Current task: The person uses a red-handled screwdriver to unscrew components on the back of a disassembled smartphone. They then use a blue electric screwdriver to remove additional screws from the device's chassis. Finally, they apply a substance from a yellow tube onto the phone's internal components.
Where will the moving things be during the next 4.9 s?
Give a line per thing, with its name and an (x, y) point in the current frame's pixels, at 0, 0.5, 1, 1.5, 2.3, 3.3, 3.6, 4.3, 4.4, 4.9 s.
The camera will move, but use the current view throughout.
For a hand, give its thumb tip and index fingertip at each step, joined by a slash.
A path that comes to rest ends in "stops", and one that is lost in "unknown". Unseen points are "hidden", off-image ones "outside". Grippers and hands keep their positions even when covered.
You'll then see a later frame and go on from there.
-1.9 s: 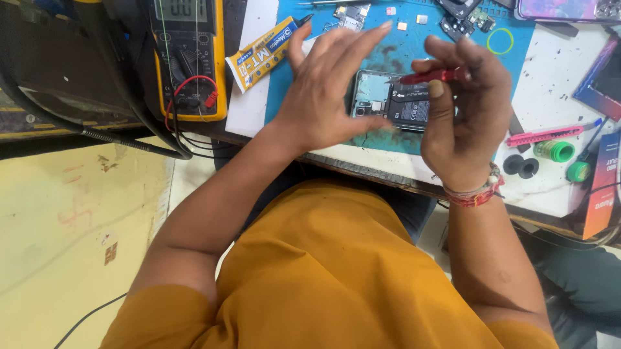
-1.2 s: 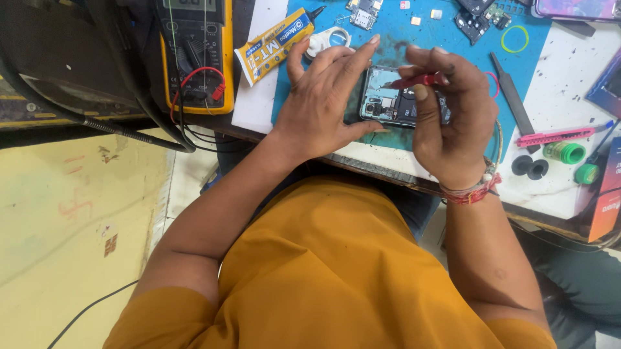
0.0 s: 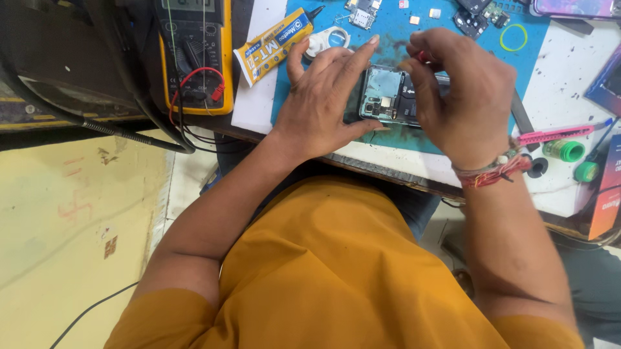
red precision screwdriver: (419, 58) (423, 60) hidden hidden (562, 54) (409, 87) (400, 97) (379, 146) (383, 144) (508, 113)
opened smartphone: (411, 98) (416, 101) (417, 106) (421, 113) (424, 105) (416, 92) (414, 89) (423, 95) stops
left hand: (382, 131)/(372, 40) (381, 130)/(374, 42) (380, 131)/(373, 46) (380, 135)/(376, 51) (383, 137)/(380, 45) (375, 130)/(364, 98) (371, 125)/(364, 100) (369, 135)/(378, 99) (368, 137)/(377, 98) (383, 133)/(390, 92)
right hand: (407, 58)/(424, 46) (419, 60)/(459, 59) (414, 58)/(448, 69) (408, 72)/(442, 64) (557, 53)/(554, 55) (399, 96)/(403, 91) (393, 107)/(394, 93) (381, 150)/(390, 98) (382, 149)/(389, 96) (480, 111)/(491, 103)

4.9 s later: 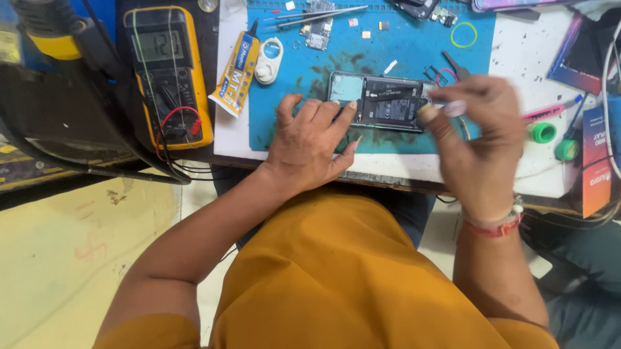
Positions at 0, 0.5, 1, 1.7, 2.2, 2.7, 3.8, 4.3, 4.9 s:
red precision screwdriver: (448, 110) (406, 16) (402, 30) (385, 76) (380, 78) (391, 89) (369, 97) (368, 96) (390, 70)
left hand: (352, 144)/(350, 105) (351, 142)/(353, 113) (343, 97)/(338, 77) (336, 93)/(332, 85) (336, 97)/(333, 87) (330, 87)/(329, 80) (334, 89)/(325, 88) (335, 91)/(335, 85) (344, 102)/(337, 97)
right hand: (424, 111)/(431, 103) (397, 15)/outside (396, 30)/(419, 8) (385, 78)/(412, 58) (378, 81)/(405, 55) (389, 91)/(403, 71) (368, 97)/(395, 95) (366, 99)/(391, 91) (374, 75)/(392, 64)

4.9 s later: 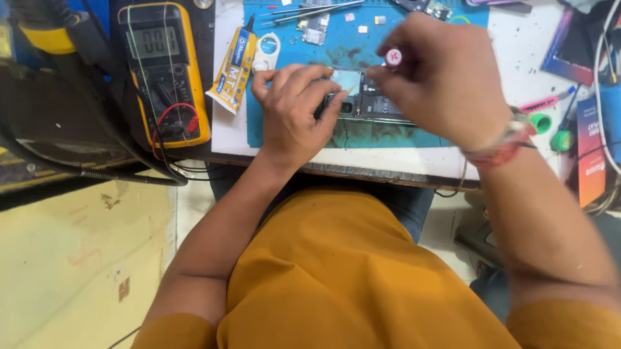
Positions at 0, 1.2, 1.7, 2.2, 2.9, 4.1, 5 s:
red precision screwdriver: (390, 61) (376, 90) (377, 92) (388, 93) (375, 99) (362, 107) (388, 45)
opened smartphone: (376, 97) (372, 91) (372, 91) (373, 92) (372, 90) (361, 89) (361, 89)
left hand: (342, 95)/(335, 91) (344, 100)/(338, 94) (345, 101)/(338, 95) (367, 124)/(351, 70) (367, 128)/(353, 64) (323, 90)/(326, 39) (307, 75)/(302, 36)
right hand: (374, 67)/(392, 55) (375, 92)/(394, 73) (378, 95)/(398, 77) (392, 99)/(404, 83) (377, 101)/(381, 87) (364, 110)/(392, 105) (363, 47)/(384, 48)

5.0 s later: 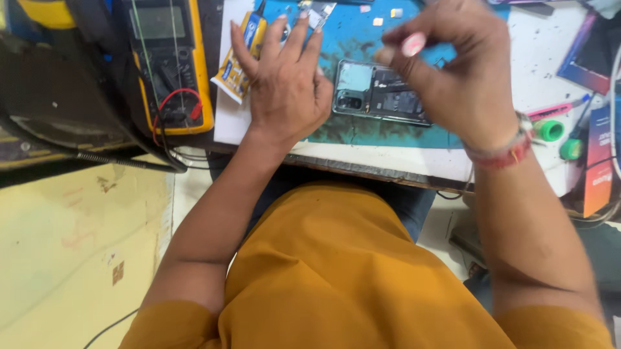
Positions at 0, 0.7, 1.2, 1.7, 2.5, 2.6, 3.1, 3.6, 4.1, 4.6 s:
red precision screwdriver: (408, 48) (383, 40) (379, 51) (373, 55) (353, 71) (349, 74) hidden hidden hidden (372, 31)
opened smartphone: (386, 92) (386, 92) (386, 92) (386, 92) (376, 90) (375, 91) (342, 91) (341, 91) (375, 91) (375, 91)
left hand: (318, 74)/(316, 34) (333, 66)/(320, 47) (334, 70)/(322, 59) (328, 74)/(328, 68) (356, 119)/(341, 27) (357, 119)/(342, 28) (358, 122)/(342, 33) (357, 121)/(343, 35) (344, 113)/(336, 35) (295, 71)/(304, 37)
right hand: (381, 49)/(403, 51) (384, 42)/(408, 19) (380, 56)/(406, 32) (370, 59)/(390, 27) (354, 75)/(350, 52) (347, 78)/(342, 56) (348, 89)/(382, 82) (350, 80)/(382, 77) (350, 70)/(383, 75) (358, 41)/(366, 21)

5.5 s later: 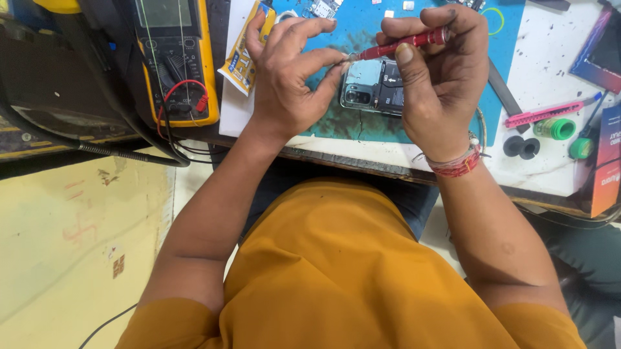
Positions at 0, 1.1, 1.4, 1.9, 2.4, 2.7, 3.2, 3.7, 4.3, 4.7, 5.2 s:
red precision screwdriver: (400, 46) (397, 51) (377, 82) (363, 91) (356, 100) hidden hidden hidden (419, 174) (517, 145) (493, 67)
opened smartphone: (392, 87) (392, 87) (397, 87) (396, 83) (399, 77) (404, 78) (398, 74) (400, 76) (397, 87) stops
left hand: (345, 68)/(341, 63) (350, 70)/(347, 60) (370, 121)/(366, 22) (361, 117)/(362, 23) (358, 113)/(366, 25) (355, 112)/(366, 25) (359, 113)/(364, 25) (357, 111)/(365, 27) (363, 119)/(355, 39) stops
right hand: (400, 44)/(428, 18) (396, 53)/(423, 25) (380, 83)/(383, 55) (365, 94)/(363, 73) (358, 109)/(390, 110) (363, 118)/(376, 117) (363, 112)/(380, 107) (354, 111)/(370, 108) (411, 174)/(417, 165) (503, 127)/(511, 127) (507, 75)/(507, 47)

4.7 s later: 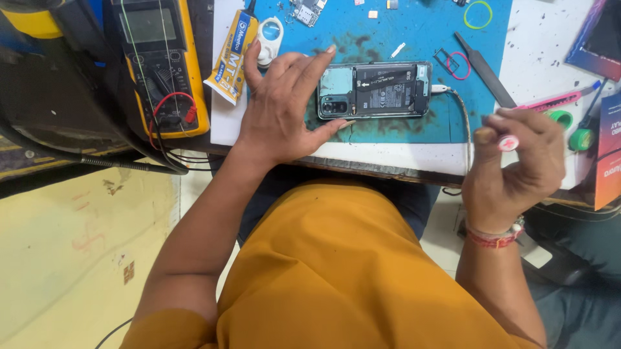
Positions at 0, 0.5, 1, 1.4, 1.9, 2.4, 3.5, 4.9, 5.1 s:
red precision screwdriver: (505, 139) (476, 61) (505, 31) stops
blue-handled soldering iron: hidden hidden hidden outside outside outside hidden (498, 91) (483, 93)
left hand: (345, 126)/(330, 48) (346, 126)/(330, 49) (349, 127)/(334, 49) (349, 127)/(335, 52) (349, 124)/(328, 50) (340, 100)/(291, 20) (346, 124)/(318, 49) (340, 124)/(320, 54) (345, 133)/(322, 69)
right hand: (485, 123)/(493, 122) (489, 69)/(485, 41) (464, 131)/(474, 122) outside (412, 105)/(418, 78) (370, 175)/(370, 165) (543, 111)/(578, 86) (486, 117)/(525, 92) (468, 114)/(508, 92)

